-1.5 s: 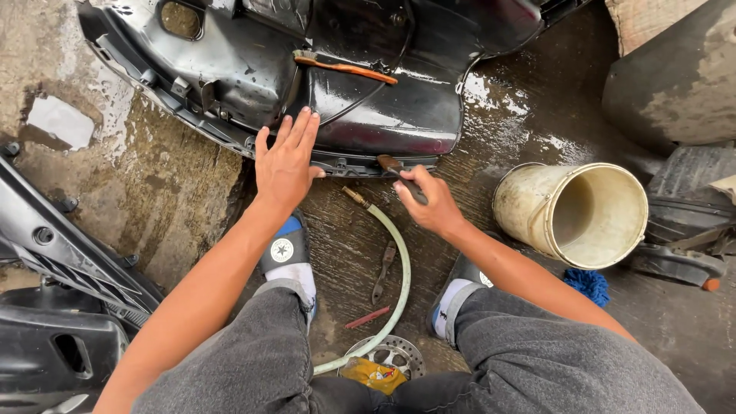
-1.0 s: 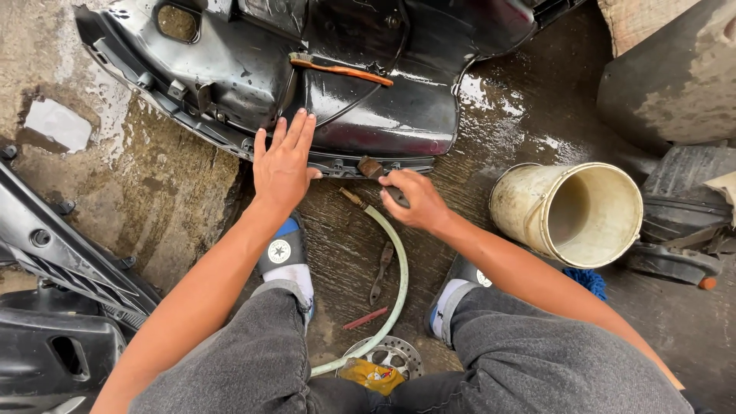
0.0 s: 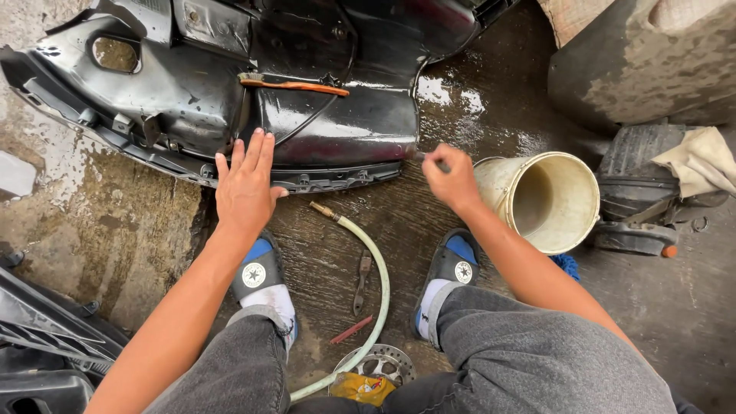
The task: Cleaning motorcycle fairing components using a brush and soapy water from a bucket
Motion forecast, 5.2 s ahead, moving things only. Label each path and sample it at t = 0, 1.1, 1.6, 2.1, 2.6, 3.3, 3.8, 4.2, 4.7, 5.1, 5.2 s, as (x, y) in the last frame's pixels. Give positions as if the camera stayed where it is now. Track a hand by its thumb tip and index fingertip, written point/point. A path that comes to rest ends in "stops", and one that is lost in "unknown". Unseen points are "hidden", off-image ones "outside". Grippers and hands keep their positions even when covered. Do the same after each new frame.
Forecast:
orange toothbrush: (294, 85) (294, 85) (294, 85) (294, 85) (295, 72) (582, 198) (591, 124) (433, 129) (421, 110) stops
dark-handled paintbrush with brown bristles: (432, 161) (408, 206) stops
left hand: (282, 194)/(269, 137) (279, 187)/(269, 134) (285, 184)/(284, 127) (280, 185)/(275, 126) (283, 185)/(278, 127) (286, 186)/(281, 130) (281, 189)/(274, 131) stops
right hand: (424, 166)/(424, 161) (412, 262)/(394, 257) (580, 166)/(572, 147) (488, 178)/(484, 169) (325, 91)/(329, 85) (564, 202)/(557, 201) (544, 168)/(523, 149) (431, 167)/(424, 147) (425, 148)/(421, 129) (420, 138)/(415, 124) (420, 143)/(415, 129)

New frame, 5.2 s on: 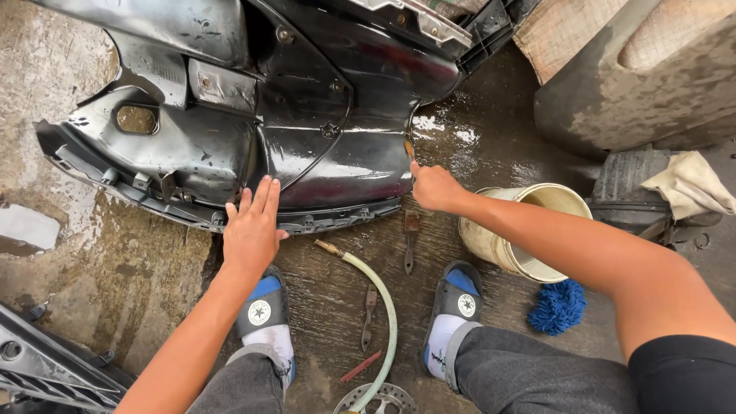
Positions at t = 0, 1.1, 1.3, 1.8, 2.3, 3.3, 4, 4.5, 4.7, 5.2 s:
orange toothbrush: (412, 158) (411, 213) (435, 187) (435, 166) (409, 210) (402, 178) (387, 150) (396, 150) (379, 150) (341, 167)
right hand: (419, 182)/(414, 168) (415, 237)/(413, 226) (434, 212)/(439, 201) (435, 192)/(435, 194) (416, 230)/(410, 235) (412, 198)/(406, 208) (388, 166)/(389, 179) (397, 169)/(404, 175) (386, 169)/(389, 175) (352, 182)/(353, 198)

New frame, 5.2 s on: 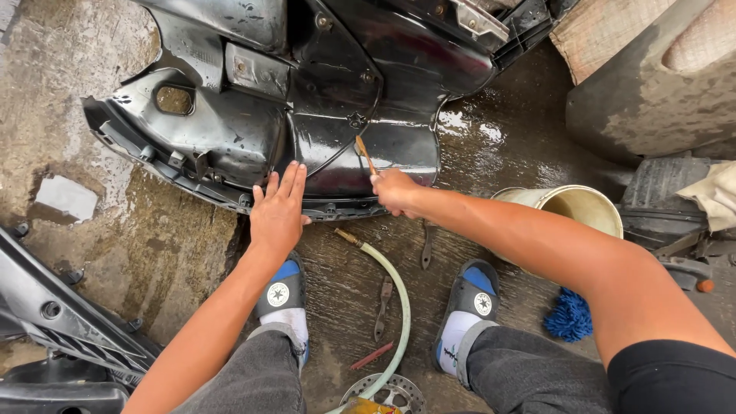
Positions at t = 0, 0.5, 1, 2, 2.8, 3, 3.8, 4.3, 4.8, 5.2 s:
orange toothbrush: (368, 159) (377, 187) (381, 198) (409, 197) (433, 194) (448, 189) (417, 197) (411, 197) (388, 203) (397, 198)
right hand: (378, 174)/(378, 190) (396, 199)/(403, 203) (403, 193)/(411, 192) (430, 190)/(437, 195) (449, 189)/(449, 189) (461, 179)/(464, 176) (422, 185)/(434, 173) (419, 185)/(429, 173) (402, 190)/(415, 193) (411, 189)/(423, 195)

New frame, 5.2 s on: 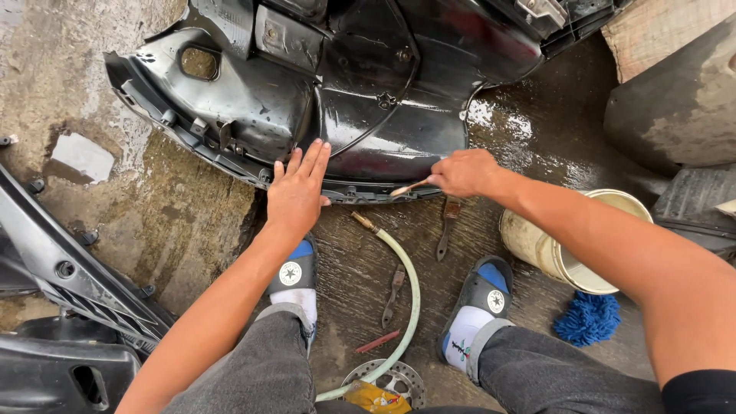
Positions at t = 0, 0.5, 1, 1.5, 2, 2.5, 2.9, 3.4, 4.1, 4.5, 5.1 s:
orange toothbrush: (414, 186) (377, 203) (395, 199) (371, 190) (368, 193) (396, 192) (351, 178) (364, 190) (351, 170) (500, 159) (608, 227)
left hand: (323, 202)/(324, 145) (323, 202)/(324, 144) (323, 202)/(324, 145) (322, 202)/(323, 146) (323, 201)/(325, 144) (322, 201)/(323, 144) (309, 199)/(326, 143) (308, 200)/(324, 143) (318, 194)/(315, 154) (305, 190)/(299, 190) (306, 189)/(271, 161)
right hand: (430, 178)/(442, 185) (398, 210)/(402, 227) (411, 204)/(421, 216) (389, 187)/(398, 196) (388, 195)/(396, 203) (412, 191)/(420, 199) (376, 181)/(382, 187) (384, 189)/(392, 196) (371, 162)/(382, 166) (541, 162)/(528, 154) (628, 239)/(635, 242)

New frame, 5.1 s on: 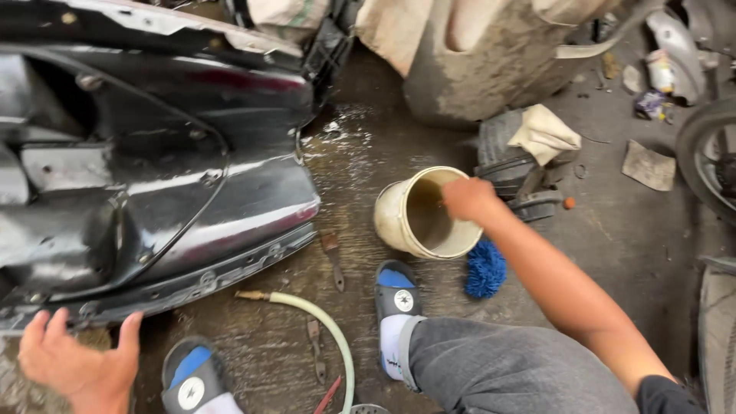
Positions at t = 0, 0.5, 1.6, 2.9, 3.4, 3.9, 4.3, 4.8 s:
orange toothbrush: (444, 202) (469, 162) (64, 309) (80, 311) (114, 296) (153, 295) (146, 296) (212, 272)
left hand: (137, 312)/(71, 307) (120, 312)/(71, 306) (109, 318)/outside (110, 318)/outside (113, 315)/outside (113, 314)/outside (111, 314)/outside (120, 314)/(5, 327)
right hand: (460, 205)/(466, 204) (480, 165)/(477, 160) (119, 300)/(104, 305) (130, 300)/(116, 304) (165, 293)/(152, 292) (197, 291)/(187, 289) (187, 291)/(176, 289) (245, 264)/(237, 264)

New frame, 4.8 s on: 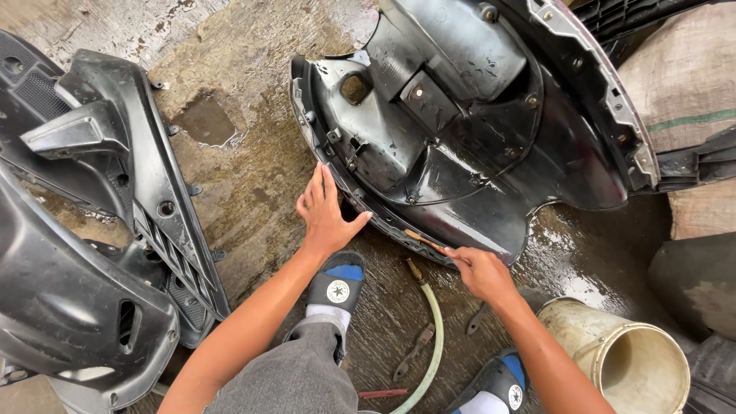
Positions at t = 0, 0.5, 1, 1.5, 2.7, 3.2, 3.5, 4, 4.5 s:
orange toothbrush: (430, 244) (440, 244) (456, 107) (417, 108) (353, 65) (341, 80) (380, 77) (384, 105) (367, 112)
left hand: (370, 214)/(328, 165) (367, 214)/(340, 161) (367, 216)/(361, 165) unknown
right hand: (456, 262)/(449, 256) (467, 262)/(458, 255) (481, 155)/(469, 127) (443, 146)/(428, 125) (367, 84)/(356, 81) (367, 102)/(356, 98) (399, 98)/(390, 99) (402, 125)/(394, 123) (394, 116)/(384, 126)

